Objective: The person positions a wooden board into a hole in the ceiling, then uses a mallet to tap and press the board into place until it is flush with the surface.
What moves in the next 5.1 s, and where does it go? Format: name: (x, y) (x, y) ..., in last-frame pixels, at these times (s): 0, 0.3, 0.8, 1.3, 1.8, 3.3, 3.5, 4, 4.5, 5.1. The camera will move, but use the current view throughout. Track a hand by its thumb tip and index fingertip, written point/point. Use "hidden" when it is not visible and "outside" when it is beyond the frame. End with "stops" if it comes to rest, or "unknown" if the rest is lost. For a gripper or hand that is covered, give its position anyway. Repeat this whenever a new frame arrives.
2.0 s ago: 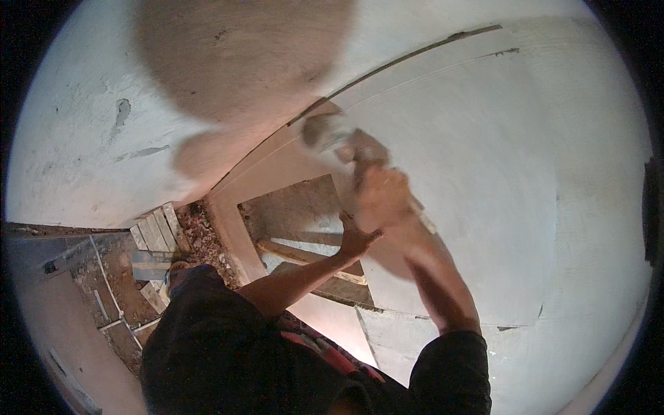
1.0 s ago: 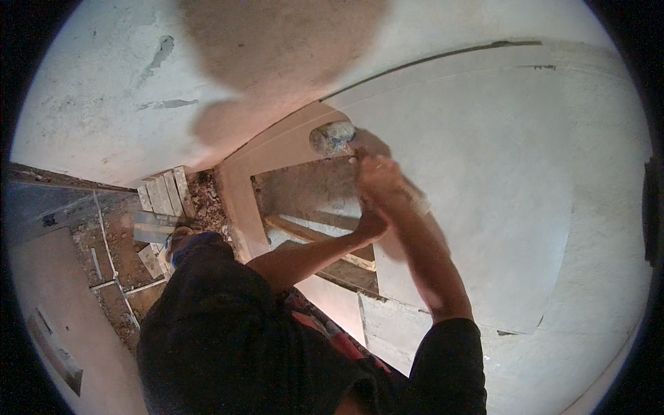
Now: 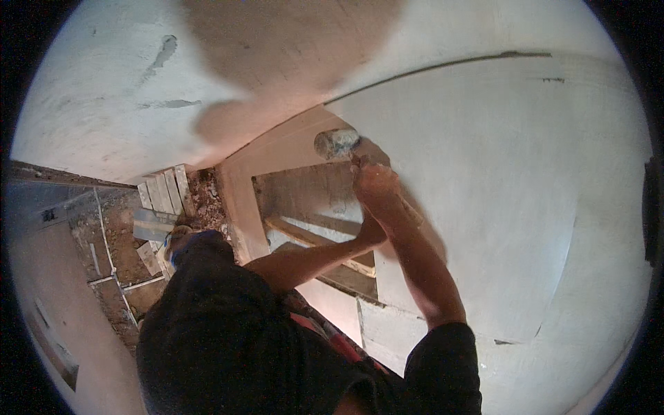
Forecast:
rubber mallet with wooden handle: (353, 158) (352, 157) (338, 158) (356, 150) (350, 152) (453, 184) (433, 222) (398, 259) (340, 293) (368, 291)
left hand: (402, 220)/(400, 203) (402, 217)/(400, 201) (402, 218)/(401, 203) (406, 219)/(398, 199) (406, 221)/(394, 189) (397, 222)/(387, 212) (391, 216)/(383, 205) (379, 209)/(372, 196) (383, 200)/(375, 192) (380, 205)/(376, 196)
right hand: (359, 172)/(366, 172) (357, 172)/(365, 171) (347, 177)/(360, 177) (362, 164)/(372, 161) (367, 172)/(379, 166) (451, 217)/(465, 217) (434, 246)/(449, 246) (394, 285)/(408, 286) (359, 304)/(379, 301) (373, 304)/(389, 303)

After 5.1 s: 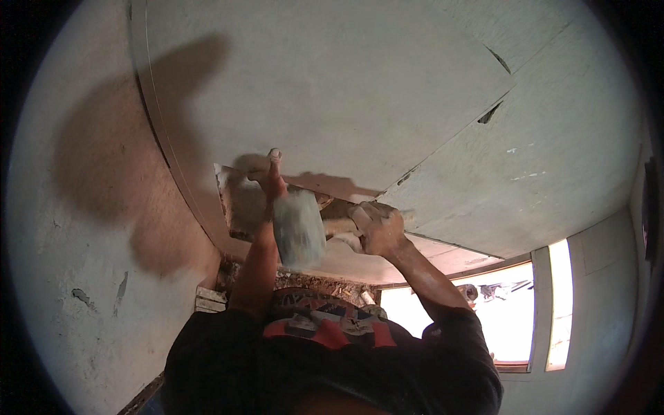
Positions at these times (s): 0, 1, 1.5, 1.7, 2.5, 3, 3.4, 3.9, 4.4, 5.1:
rubber mallet with wooden handle: (324, 227) (359, 192) (339, 188) (338, 188) (353, 195) (367, 201) (368, 192) (350, 220) (292, 206) (235, 181)
left hand: (276, 157)/(274, 153) (284, 159)/(273, 161) (265, 157)/(262, 160) (262, 161)/(256, 158) (235, 179)/(226, 179) (211, 181)/(201, 177) (210, 177)/(200, 173) (210, 166)/(200, 162) (215, 142)/(202, 132) (200, 143)/(200, 137)
right hand: (342, 229)/(353, 213) (359, 206)/(369, 192) (345, 209)/(360, 192) (343, 211)/(357, 191) (349, 205)/(357, 197) (356, 208)/(358, 204) (356, 207)/(347, 201) (341, 227)/(332, 217) (280, 218)/(283, 212) (235, 193)/(245, 187)

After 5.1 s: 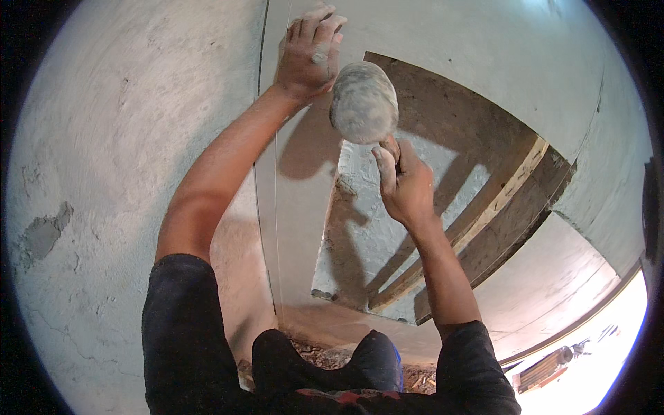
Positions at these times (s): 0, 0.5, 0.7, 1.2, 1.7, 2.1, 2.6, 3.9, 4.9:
rubber mallet with wooden handle: (378, 129) (383, 115) (388, 119) (397, 129) (380, 132) (384, 126) (412, 126) (384, 130) (380, 132)
left hand: (337, 34)/(343, 19) (326, 45)/(329, 31) (325, 45)/(330, 31) (326, 49)/(327, 34) (330, 49)/(330, 32) (330, 48)/(330, 32) (329, 52)/(330, 35) stops
right hand: (377, 149)/(389, 151) (382, 140)/(394, 147) (384, 140)/(397, 146) (392, 146)/(384, 154) (377, 147)/(360, 166) (380, 143)/(362, 166) (411, 144)/(388, 162) (391, 145)/(365, 168) (376, 151)/(383, 148)

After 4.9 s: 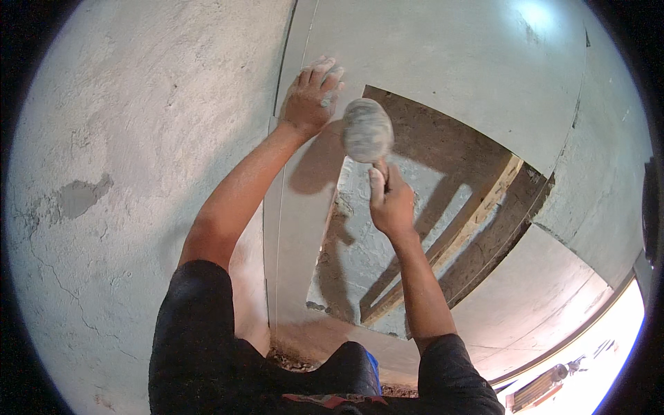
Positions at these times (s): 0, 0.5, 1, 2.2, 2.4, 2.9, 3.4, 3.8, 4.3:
rubber mallet with wooden handle: (376, 154) (361, 139) (354, 115) (312, 69) (334, 50) (342, 31) (355, 10) (375, 10) (390, 16)
left hand: (338, 86)/(340, 71) (350, 160)/(338, 128) (345, 152)/(336, 127) (346, 149)/(334, 121) (350, 149)/(337, 120) (347, 153)/(334, 124) (345, 149)/(332, 123) stops
right hand: (371, 169)/(378, 167) (364, 161)/(377, 164) (365, 136)/(382, 135) (334, 90)/(358, 89) (349, 71)/(372, 69) (358, 54)/(380, 51) (367, 25)/(391, 25) (387, 35)/(409, 36) (407, 38)/(430, 42)

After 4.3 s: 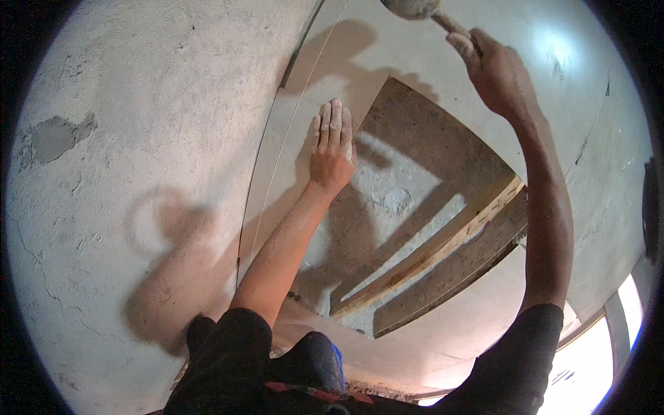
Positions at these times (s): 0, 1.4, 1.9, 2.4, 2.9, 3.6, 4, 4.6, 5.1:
rubber mallet with wooden handle: (434, 15) (469, 33) (446, 17) (438, 10) (437, 37) (446, 36) (448, 21) (441, 29) (442, 33)
right hand: (447, 39)/(464, 49) (459, 52)/(463, 49) (462, 45)/(479, 54) (447, 35)/(461, 41) (446, 59)/(461, 61) (456, 65)/(473, 70) (449, 47)/(466, 54) (454, 58)/(467, 64) (442, 55)/(457, 63)

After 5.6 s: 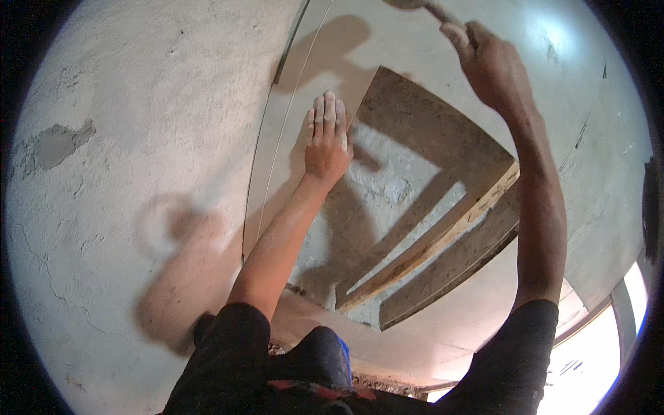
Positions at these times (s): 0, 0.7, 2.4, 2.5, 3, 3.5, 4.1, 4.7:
rubber mallet with wooden handle: (427, 5) (443, 13) (515, 49) (526, 73) (496, 57) (510, 80) (489, 44) (490, 65)
left hand: (344, 131)/(338, 101) (345, 129)/(339, 100) (350, 122)/(337, 99) (350, 122)/(336, 98) (354, 121)/(340, 98) (352, 121)/(340, 97) (351, 123)/(338, 99) (355, 119)/(341, 95)
right hand: (443, 32)/(463, 38) (455, 39)/(472, 48) (515, 77)/(525, 86) (513, 92)/(520, 95) (508, 93)/(517, 95) (502, 98)/(513, 105) (492, 83)/(503, 89) (501, 102)/(515, 112)

